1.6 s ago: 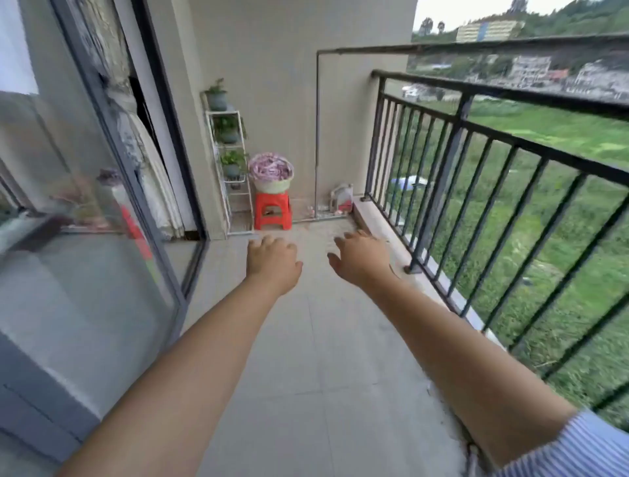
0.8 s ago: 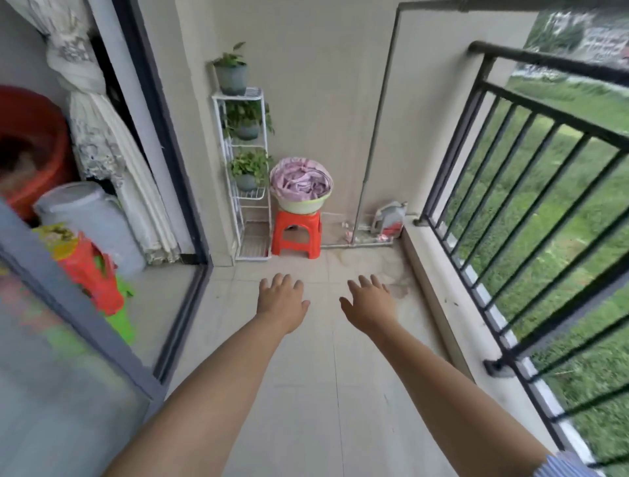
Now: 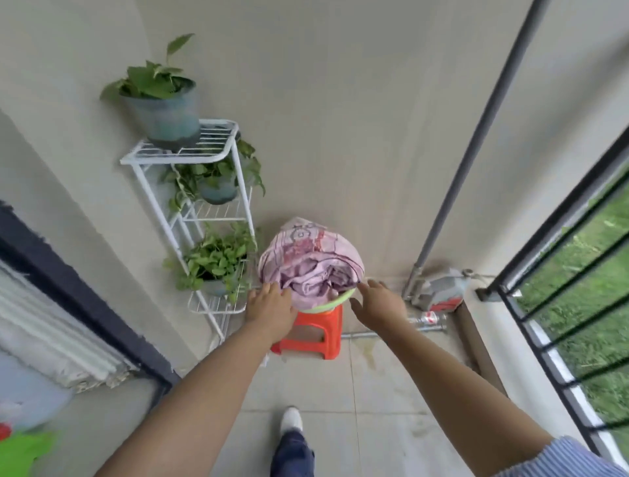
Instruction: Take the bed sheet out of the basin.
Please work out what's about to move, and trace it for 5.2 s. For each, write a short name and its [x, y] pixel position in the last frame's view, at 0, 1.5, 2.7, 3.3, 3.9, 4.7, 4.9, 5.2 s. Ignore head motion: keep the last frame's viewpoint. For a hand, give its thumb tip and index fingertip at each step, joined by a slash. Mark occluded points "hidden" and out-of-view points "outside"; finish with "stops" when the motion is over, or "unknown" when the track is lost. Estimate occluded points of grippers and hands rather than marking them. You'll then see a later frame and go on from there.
pink floral bed sheet: [312, 264] [312, 260] [312, 220] [312, 239] [305, 251] [307, 250] [307, 245] [311, 251]
left hand: [295, 302]/[287, 286] [291, 249]/[293, 251] [295, 182]/[295, 188] [293, 218]/[292, 224] [268, 214]/[270, 218] [260, 241]/[262, 236] [301, 214]/[308, 199] [311, 228]/[309, 226]
right hand: [352, 296]/[358, 286] [308, 232]/[308, 227] [327, 200]/[325, 203] [333, 229]/[334, 234] [316, 242]/[316, 236] [334, 222]/[331, 224] [330, 226]/[324, 230] [349, 244]/[346, 251]

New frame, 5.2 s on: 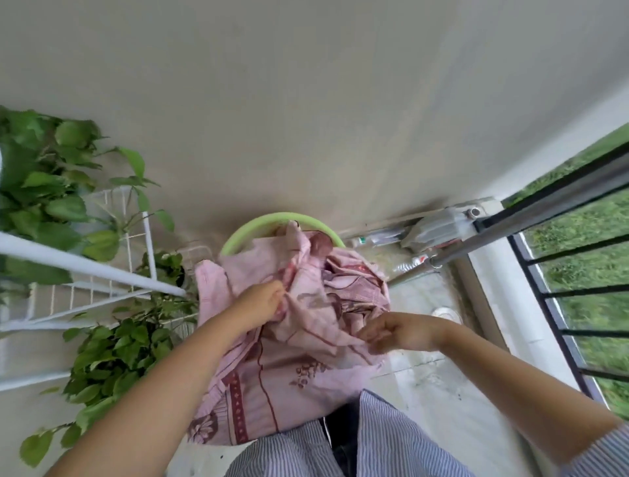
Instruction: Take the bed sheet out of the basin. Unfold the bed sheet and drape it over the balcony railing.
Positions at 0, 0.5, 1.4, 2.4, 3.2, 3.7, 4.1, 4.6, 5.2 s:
pink floral bed sheet: [292, 334] [288, 334] [316, 314] hidden hidden hidden hidden outside hidden
left hand: [282, 292]/[280, 304] [221, 349]/[242, 313] [280, 221]/[297, 213] unknown
right hand: [364, 350]/[359, 355] [331, 286]/[332, 284] [396, 265]/[395, 260] unknown

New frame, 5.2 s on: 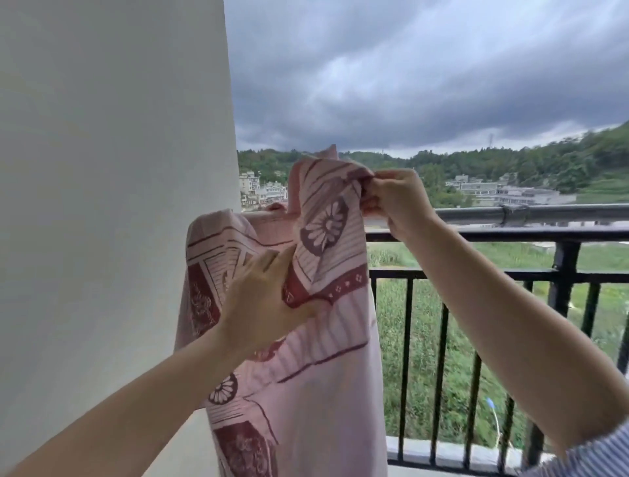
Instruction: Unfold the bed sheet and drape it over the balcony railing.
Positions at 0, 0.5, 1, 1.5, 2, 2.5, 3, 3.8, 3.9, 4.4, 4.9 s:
pink floral bed sheet: [290, 329] [262, 332] [241, 353] [252, 372] [330, 325] [288, 302] [315, 280] [298, 319] [289, 319] [284, 328] [361, 237]
left hand: [341, 297]/[300, 247] [232, 243]/[246, 238] [203, 238]/[213, 234] [188, 245]/[184, 232] [261, 182]/[257, 184] [287, 210]/[291, 218] [298, 216]/[293, 226] [300, 227]/[299, 224] [293, 234]/[291, 228] [267, 244]/[268, 237] [294, 136]/[298, 136]
right hand: [360, 185]/[353, 187] [328, 230]/[319, 221] [248, 395]/[246, 392] [303, 356]/[294, 350] [390, 260]/[393, 255] [348, 281]/[345, 274] [413, 151]/[406, 167] [340, 285]/[332, 273] [323, 310]/[314, 306] [347, 305]/[344, 314] [454, 66]/[438, 67]

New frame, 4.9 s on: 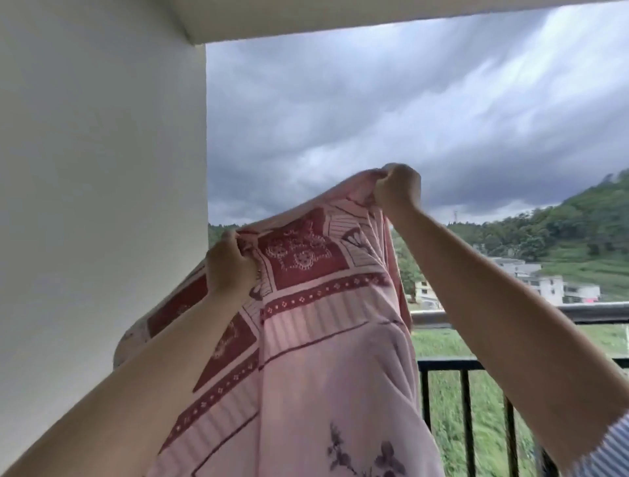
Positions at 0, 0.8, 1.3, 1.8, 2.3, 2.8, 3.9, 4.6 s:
pink floral bed sheet: [310, 344] [305, 404] [305, 426] [406, 342] [459, 413] [446, 417] [528, 390] [534, 399]
left hand: [239, 242]/[244, 241] [366, 313]/[360, 309] [358, 305]/[355, 306] [329, 255]/[326, 258] [488, 302]/[483, 304] [493, 296]/[484, 296] [570, 298]/[560, 302] [564, 291]/[561, 293]
right hand: [385, 182]/[373, 182] [401, 281]/[401, 277] [447, 406]/[450, 426] [492, 178]/[503, 155] [527, 296]/[513, 294] [568, 397]/[579, 421] [553, 289]/[543, 292] outside

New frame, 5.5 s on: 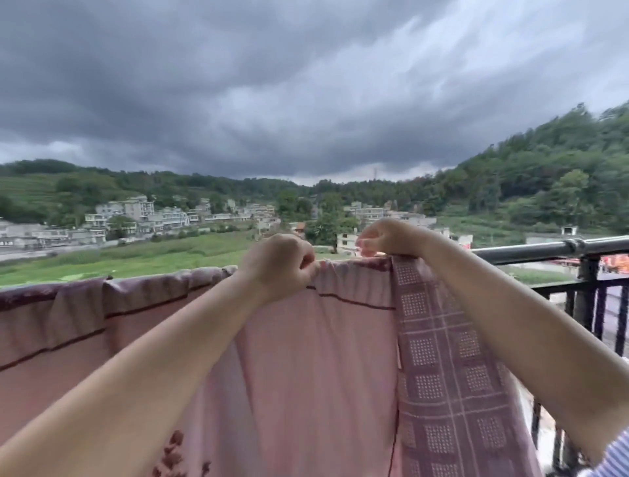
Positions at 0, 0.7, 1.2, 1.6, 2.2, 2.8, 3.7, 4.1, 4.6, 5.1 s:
pink floral bed sheet: [275, 374] [316, 366] [404, 299] [486, 348] [509, 346] [494, 283] [610, 315] outside outside outside
left hand: [320, 256]/[308, 263] [322, 255]/[323, 258] [439, 222]/[415, 199] [506, 251]/[491, 249] [499, 245]/[491, 251] [478, 203]/[460, 201] [591, 237]/[586, 239] [606, 238]/[592, 239] [613, 203]/[595, 198] outside
right hand: [358, 245]/[359, 249] [529, 264]/[516, 273] [528, 164]/[524, 164] [568, 232]/[575, 244] [628, 224]/outside [566, 194]/[549, 188] outside outside outside outside

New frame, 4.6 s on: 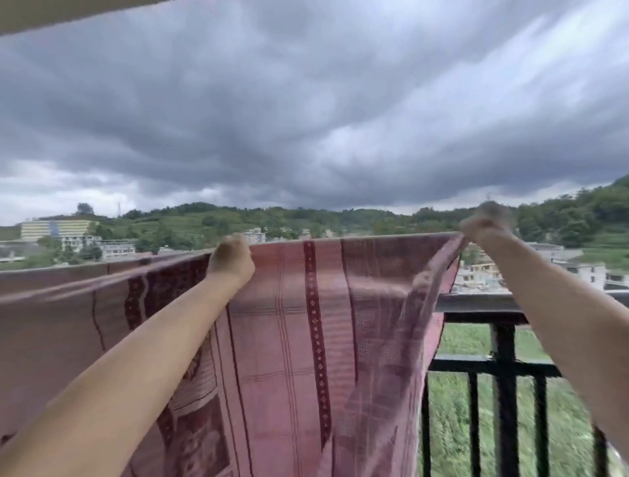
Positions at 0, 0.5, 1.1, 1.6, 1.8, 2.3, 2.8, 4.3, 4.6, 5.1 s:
pink floral bed sheet: [231, 364] [241, 403] [314, 373] [361, 327] [366, 374] [395, 404] [496, 334] outside [242, 444] [242, 444]
left hand: [246, 251]/[242, 244] [278, 320]/[277, 314] [324, 295]/[311, 291] [398, 264]/[391, 267] [410, 280]/[397, 289] [435, 308]/[428, 315] [554, 212]/[552, 216] [606, 330]/[573, 279] [573, 351]/[533, 314] outside
right hand: [467, 225]/[471, 233] [425, 322]/[420, 311] [415, 236]/[417, 243] [474, 232]/[463, 226] [477, 271]/[467, 273] [535, 306]/[533, 306] outside outside outside outside

